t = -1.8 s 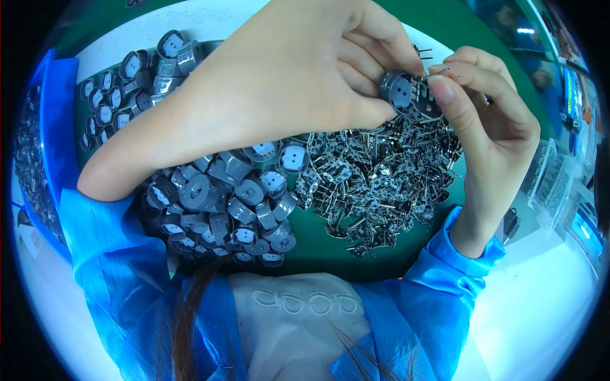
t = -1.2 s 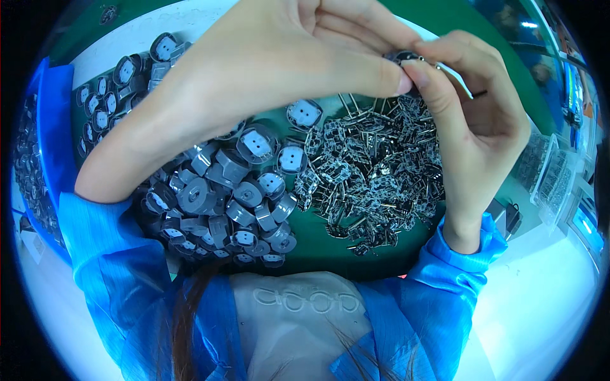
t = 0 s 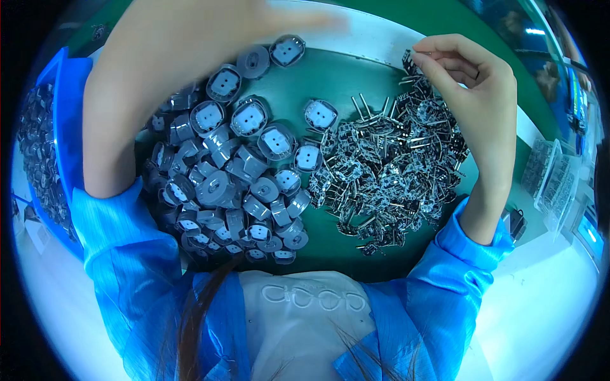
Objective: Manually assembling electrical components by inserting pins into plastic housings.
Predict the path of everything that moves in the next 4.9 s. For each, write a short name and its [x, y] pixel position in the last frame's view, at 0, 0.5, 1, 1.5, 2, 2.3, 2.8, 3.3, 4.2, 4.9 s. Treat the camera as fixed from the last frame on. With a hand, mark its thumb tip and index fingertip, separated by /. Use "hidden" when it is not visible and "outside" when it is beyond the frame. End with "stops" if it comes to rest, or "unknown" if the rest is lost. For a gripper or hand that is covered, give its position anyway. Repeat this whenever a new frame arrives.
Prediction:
black two-pin insert: [411, 63] hidden hidden hidden hidden [442, 92] [391, 53] [386, 8] hidden hidden
left hand: outside [285, 67]/[271, 13] unknown
right hand: [418, 57]/[418, 45] [413, 85]/[405, 73] [372, 105]/[364, 94] [389, 119]/[378, 101] [428, 72]/[423, 56] [421, 78]/[415, 64] [383, 21]/[384, 5] outside unknown

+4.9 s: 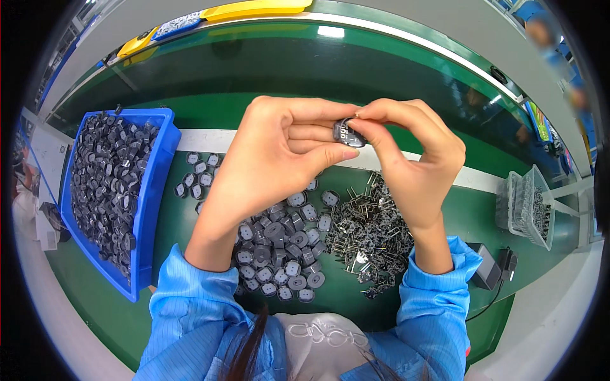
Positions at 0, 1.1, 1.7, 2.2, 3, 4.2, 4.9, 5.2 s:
grey plastic plug housing: [345, 132] [278, 124] [279, 112] [272, 123] stops
black two-pin insert: [355, 136] [280, 121] [281, 110] [272, 120] stops
grey plastic plug housing: [311, 184] [311, 184] [311, 184] [320, 165] [339, 170] [340, 171] [349, 166] [345, 164]
black two-pin insert: hidden hidden [372, 152] [374, 147] [365, 174] [352, 175] stops
left hand: [347, 156]/[354, 113] [271, 118]/[271, 114] [269, 110]/[270, 106] [322, 175]/[322, 152] [337, 198]/[351, 161] [343, 188]/[345, 171] [332, 187]/[340, 169] [329, 177]/[342, 157]
right hand: [359, 121]/[365, 110] [365, 172]/[370, 159] [370, 155]/[362, 145] [370, 145]/[361, 134] [363, 171]/[366, 152] [352, 172]/[355, 159] [348, 170]/[342, 150] [346, 170]/[340, 147]

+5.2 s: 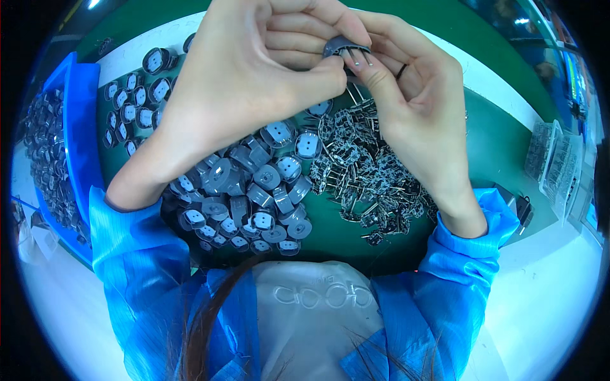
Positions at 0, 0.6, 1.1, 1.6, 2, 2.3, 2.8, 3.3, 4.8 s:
grey plastic plug housing: [345, 50] [349, 53] [353, 64] hidden hidden hidden hidden hidden hidden
black two-pin insert: [352, 57] [366, 52] [372, 61] hidden hidden hidden hidden hidden hidden
grey plastic plug housing: [257, 49] [257, 49] [257, 49] [257, 49] [257, 49] [257, 49] [257, 49] [305, 59] [365, 52]
black two-pin insert: hidden hidden hidden [449, 88] [449, 88] [449, 88] [449, 88] [419, 56] [363, 29]
left hand: [313, 69]/[337, 33] [330, 72]/[348, 26] [339, 78]/[354, 37] outside outside [203, 15]/[189, 4] [291, 54]/[304, 29] [298, 75]/[298, 50] [357, 78]/[361, 47]
right hand: [345, 57]/[332, 16] [355, 62]/[331, 20] [355, 53]/[334, 20] [425, 299]/[375, 302] [438, 349]/[394, 344] outside/[393, 377] [438, 66]/[432, 51] [409, 78]/[401, 47] [393, 50]/[401, 30]

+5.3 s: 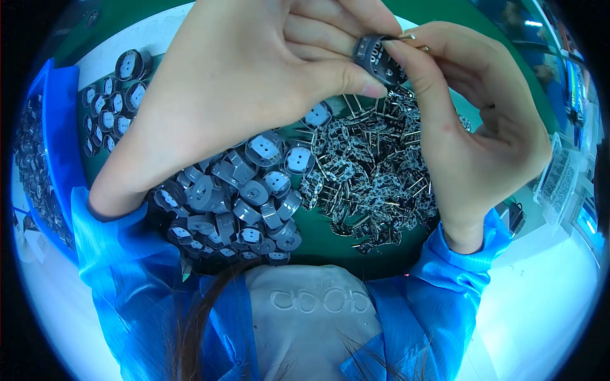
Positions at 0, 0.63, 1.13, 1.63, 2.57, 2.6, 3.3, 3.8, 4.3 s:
grey plastic plug housing: [374, 58] [368, 38] hidden hidden hidden hidden hidden hidden hidden
grey plastic plug housing: [316, 114] [316, 114] [316, 114] [309, 113] [352, 72] [351, 69] [364, 38] [371, 46] [364, 39]
black two-pin insert: hidden hidden hidden [406, 56] [368, 73] [367, 71] [375, 52] [385, 51] [382, 43]
left hand: [343, 89]/[356, 54] [365, 39]/[380, 12] outside [284, 120]/[326, 98] [337, 114]/[351, 74] [339, 112]/[353, 72] [377, 54]/[402, 16] [395, 84]/[409, 27] [387, 77]/[390, 9]
right hand: [406, 50]/[417, 29] [374, 38]/outside [406, 56]/[404, 36] [416, 56]/[408, 29] [377, 62]/[388, 41] [378, 60]/[387, 41] [371, 67]/[369, 32] [376, 52]/outside [379, 44]/[402, 17]

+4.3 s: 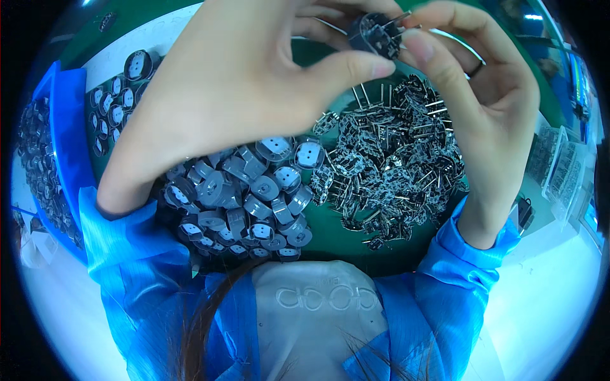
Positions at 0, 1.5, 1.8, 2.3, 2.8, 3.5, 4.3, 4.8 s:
grey plastic plug housing: [369, 34] [382, 88] [348, 23] [397, 71] [344, 109] [335, 40] [373, 65] [374, 36]
black two-pin insert: [386, 38] [318, 34] [323, 40] [331, 49] [308, 65] [279, 89] stops
black two-pin insert: hidden hidden hidden hidden hidden [385, 97] [387, 72] [385, 50]
left hand: [392, 70]/[393, 7] [313, 63]/[336, 41] outside/[322, 8] [354, 11]/[355, 50] [334, 140]/[363, 90] [332, 81]/[345, 36] [360, 95]/[363, 43] [340, 60]/[358, 34]
right hand: [383, 40]/[404, 14] [575, 174]/[466, 9] [553, 232]/[537, 235] [553, 205]/[485, 139] [411, 68]/[410, 47] [364, 109]/[370, 86] [404, 59]/[418, 32] [381, 39]/[390, 6]

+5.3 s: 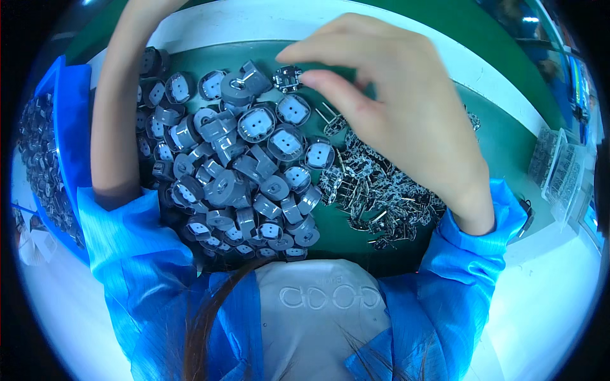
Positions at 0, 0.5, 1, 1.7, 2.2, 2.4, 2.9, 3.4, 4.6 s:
black two-pin insert: [288, 79] [288, 79] [330, 83] [338, 64] [348, 64] [351, 52] [358, 17] hidden hidden
grey plastic plug housing: [254, 78] [276, 79] [297, 56] [334, 65] [345, 61] [348, 47] [349, 20] hidden hidden
grey plastic plug housing: hidden hidden hidden hidden hidden hidden [258, 71] [258, 71] [342, 45]
black two-pin insert: [334, 124] [334, 124] [334, 124] [334, 124] [334, 124] [334, 124] [334, 124] hidden [388, 54]
left hand: outside outside [254, 59]/[270, 18] [339, 88]/[336, 54] [327, 90]/[342, 56] [325, 70]/[347, 39] [350, 6]/outside outside [357, 69]/[359, 14]
right hand: [316, 82]/[302, 65] [323, 86]/[309, 76] [351, 101]/[348, 86] [352, 62]/[345, 44] [369, 44]/[367, 7] [355, 46]/[364, 1] [343, 41]/[360, 14] [348, 137]/[333, 109] [396, 72]/[386, 16]

